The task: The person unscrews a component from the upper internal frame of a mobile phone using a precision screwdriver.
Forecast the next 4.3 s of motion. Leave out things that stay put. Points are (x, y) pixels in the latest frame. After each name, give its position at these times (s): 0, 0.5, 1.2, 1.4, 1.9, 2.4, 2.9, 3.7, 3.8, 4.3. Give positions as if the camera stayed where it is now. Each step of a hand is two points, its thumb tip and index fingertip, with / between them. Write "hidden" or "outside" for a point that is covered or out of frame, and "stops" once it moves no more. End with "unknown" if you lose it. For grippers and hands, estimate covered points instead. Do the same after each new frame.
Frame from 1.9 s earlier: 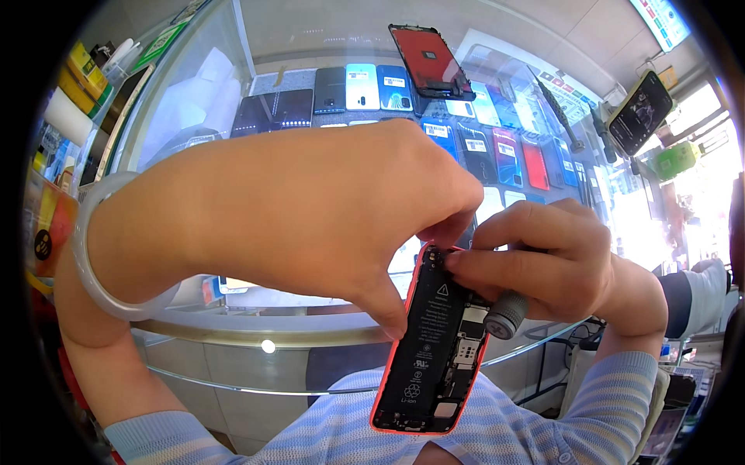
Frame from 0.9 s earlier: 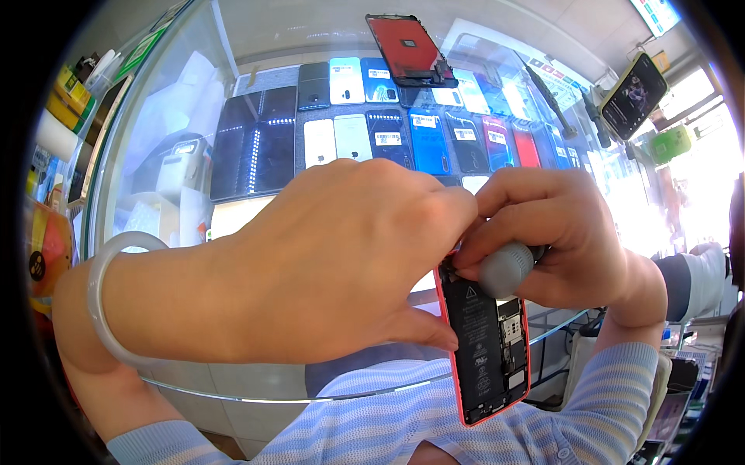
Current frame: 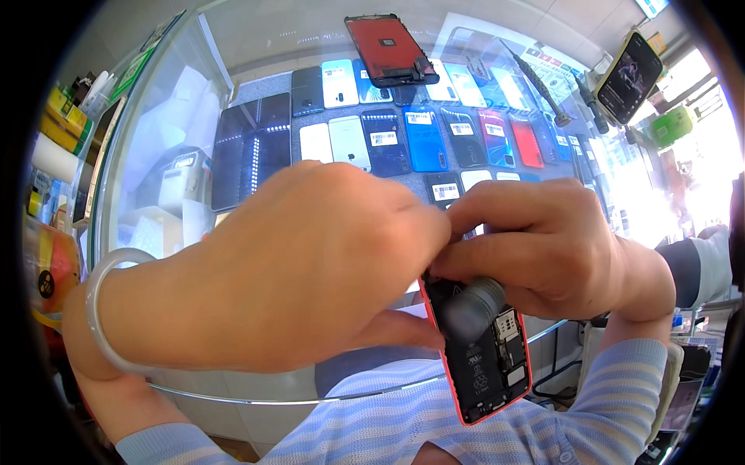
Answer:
opened pink phone body with black battery: (480, 343) (478, 333) (467, 323) stops
gray precision screwdriver: (484, 298) (501, 292) (516, 310) (515, 312) (513, 314) (515, 323) (506, 337) (517, 340) stops
left hand: (403, 324)/(404, 260) (370, 297)/(399, 279) (375, 307)/(405, 276) (370, 304)/(405, 276) (396, 274)/(416, 244) (406, 272)/(410, 254) (412, 274)/(404, 253) (404, 282)/(405, 264) (402, 284)/(406, 266) (410, 283)/(405, 263)
right hand: (478, 266)/(451, 266) (486, 259)/(457, 268) (484, 273)/(459, 268) (484, 272)/(456, 266) (477, 269)/(459, 263) (488, 278)/(471, 271) (485, 283)/(456, 281) (498, 290)/(453, 283) stops

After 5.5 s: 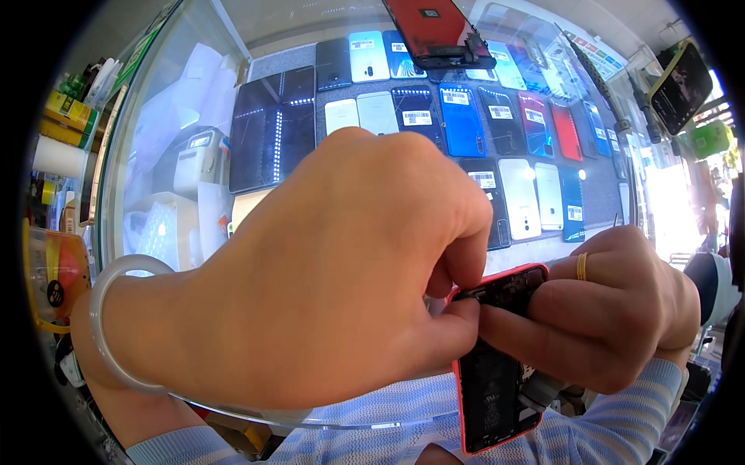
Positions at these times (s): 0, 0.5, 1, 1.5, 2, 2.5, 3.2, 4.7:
gray precision screwdriver: (545, 384) (551, 368) (550, 365) (579, 320) (559, 336) (560, 343) (555, 348) (621, 141)
left hand: (446, 318)/(439, 294) (374, 344)/(439, 308) (364, 394)/(413, 329) (412, 391)/(445, 326) (374, 422)/(429, 323) (386, 418)/(424, 323) (384, 414)/(428, 321) (377, 419)/(429, 322)
right hand: (533, 323)/(492, 310) (527, 316)/(484, 302) (523, 316)/(482, 304) (524, 313)/(490, 285) (521, 334)/(481, 292) (525, 341)/(474, 301) (514, 346)/(467, 293) (563, 155)/(580, 90)

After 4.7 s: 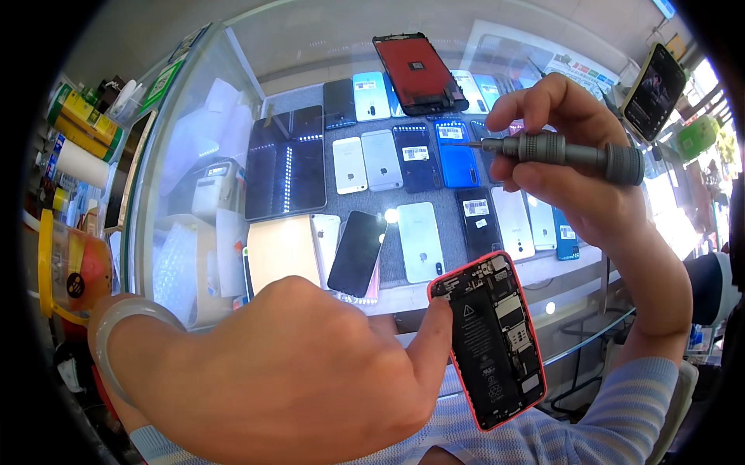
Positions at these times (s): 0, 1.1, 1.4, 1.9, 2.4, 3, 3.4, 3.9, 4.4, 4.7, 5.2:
opened pink phone body with black battery: (488, 339) (486, 337) (485, 336) (480, 329) (481, 329) (483, 331) (483, 331) (476, 333) (470, 329) stops
gray precision screwdriver: (561, 152) (520, 150) (519, 153) (520, 153) (521, 154) (519, 154) (521, 152) (524, 153) (514, 162) (572, 173) (561, 268)
left hand: (377, 404)/(419, 314) (358, 406)/(420, 316) (356, 398)/(417, 315) (333, 392)/(402, 307) (340, 399)/(403, 313) (365, 385)/(422, 290) (390, 354)/(434, 267) (395, 371)/(408, 314) (380, 388)/(409, 310) (396, 380)/(411, 304) (382, 384)/(410, 298)
right hand: (512, 172)/(526, 119) (490, 180)/(474, 137) (491, 180)/(475, 139) (489, 182)/(474, 140) (489, 180)/(476, 142) (492, 178)/(475, 136) (495, 179)/(478, 138) (494, 180)/(479, 139) (487, 191)/(473, 145) (552, 222)/(538, 156) (516, 300)/(525, 273)

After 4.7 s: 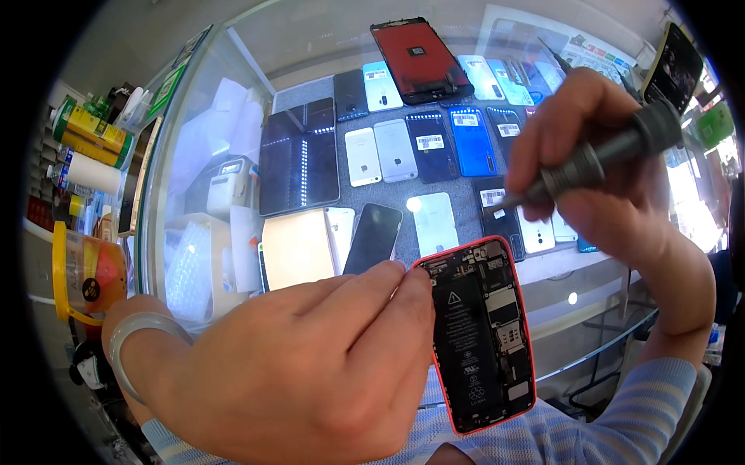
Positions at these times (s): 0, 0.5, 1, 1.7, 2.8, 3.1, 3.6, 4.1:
gray precision screwdriver: (588, 166) (575, 274) (574, 267) (586, 290) (594, 234) (594, 239) (568, 302) (571, 304)
left hand: (397, 384)/(412, 308) (383, 387)/(412, 301) (380, 393)/(407, 280) (396, 386)/(405, 274) (417, 268)/(421, 254) (418, 266)/(420, 256) (415, 263)/(423, 258) (408, 267)/(421, 259)
right hand: (565, 223)/(549, 146) (524, 307)/(532, 281) (532, 295)/(535, 266) (530, 295)/(548, 289) (554, 281)/(571, 220) (553, 271)/(565, 225) (516, 311)/(544, 310) (519, 310)/(549, 308)

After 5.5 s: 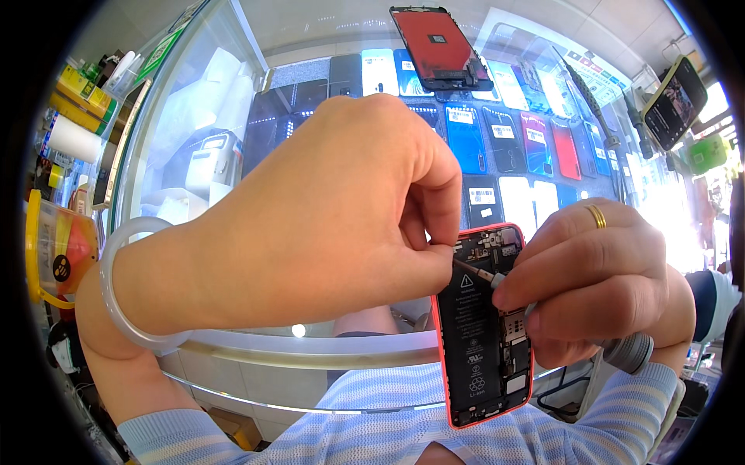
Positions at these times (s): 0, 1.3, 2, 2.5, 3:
gray precision screwdriver: (547, 312) (568, 270) (582, 228) (583, 237) (576, 240)
right hand: (509, 339)/(542, 326) (530, 293)/(546, 261) (523, 288)/(553, 201) (511, 289)/(550, 214) (508, 284)/(543, 225)

